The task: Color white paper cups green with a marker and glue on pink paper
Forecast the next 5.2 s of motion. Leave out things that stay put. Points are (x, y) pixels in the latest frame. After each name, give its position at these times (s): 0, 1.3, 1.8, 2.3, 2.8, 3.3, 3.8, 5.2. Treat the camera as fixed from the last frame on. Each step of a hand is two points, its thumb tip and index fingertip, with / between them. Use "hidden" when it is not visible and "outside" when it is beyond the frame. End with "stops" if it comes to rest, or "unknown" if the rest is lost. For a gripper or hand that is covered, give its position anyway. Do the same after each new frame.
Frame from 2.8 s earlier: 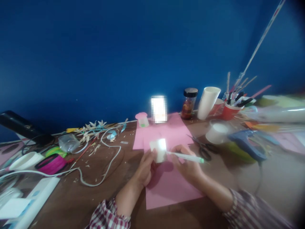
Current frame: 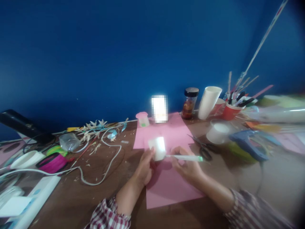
white marker with green end: (184, 157) (190, 157) (187, 162) (186, 162) (186, 161) (188, 161) (190, 166) (188, 163)
left hand: (155, 147)/(160, 149) (154, 147)/(159, 150) (159, 150)/(160, 153) (160, 151)/(160, 151) (161, 151)/(160, 149) (160, 150)/(160, 151) (152, 147)/(158, 147) (160, 151)/(161, 147)

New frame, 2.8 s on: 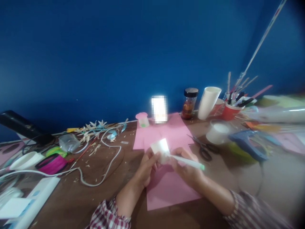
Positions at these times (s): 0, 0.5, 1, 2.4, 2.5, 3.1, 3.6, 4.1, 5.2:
left hand: (160, 152)/(160, 149) (159, 151)/(160, 151) (152, 147)/(158, 148) (160, 151)/(161, 148) stops

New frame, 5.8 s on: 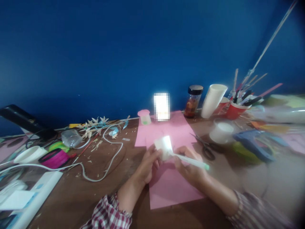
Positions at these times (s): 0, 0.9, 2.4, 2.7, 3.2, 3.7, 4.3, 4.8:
left hand: (162, 149)/(163, 146) (161, 149)/(162, 146) (159, 146)/(159, 145) (154, 144)/(161, 145) (155, 145)/(163, 147) (156, 145)/(163, 147) (158, 146)/(162, 147) (159, 146)/(162, 148)
right hand: (176, 156)/(176, 156) (175, 156)/(177, 159) (179, 160)/(180, 163) (179, 153)/(178, 154) (176, 154)/(175, 155) (176, 156)/(174, 159) stops

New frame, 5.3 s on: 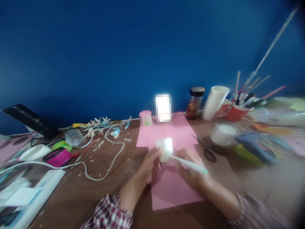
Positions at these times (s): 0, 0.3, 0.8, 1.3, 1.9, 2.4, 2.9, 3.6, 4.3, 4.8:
white marker with green end: (189, 163) (189, 163) (188, 162) (188, 163) (188, 163) (189, 160) (188, 162) (191, 157) (190, 160) (190, 160)
left hand: (161, 148)/(163, 149) (161, 147)/(163, 149) (161, 147)/(163, 150) (161, 147)/(163, 150) (158, 146)/(163, 147) (157, 145)/(163, 146) (156, 144)/(161, 146) (158, 146)/(164, 146) (161, 148)/(166, 149) (161, 147)/(165, 148)
right hand: (176, 157)/(173, 159) (176, 157)/(174, 160) (175, 157)/(174, 158) (176, 158)/(174, 159) (175, 159)/(175, 161) (177, 157)/(176, 158) (177, 159)/(176, 160) (177, 154)/(176, 153) (177, 156)/(176, 155) (177, 158)/(175, 159)

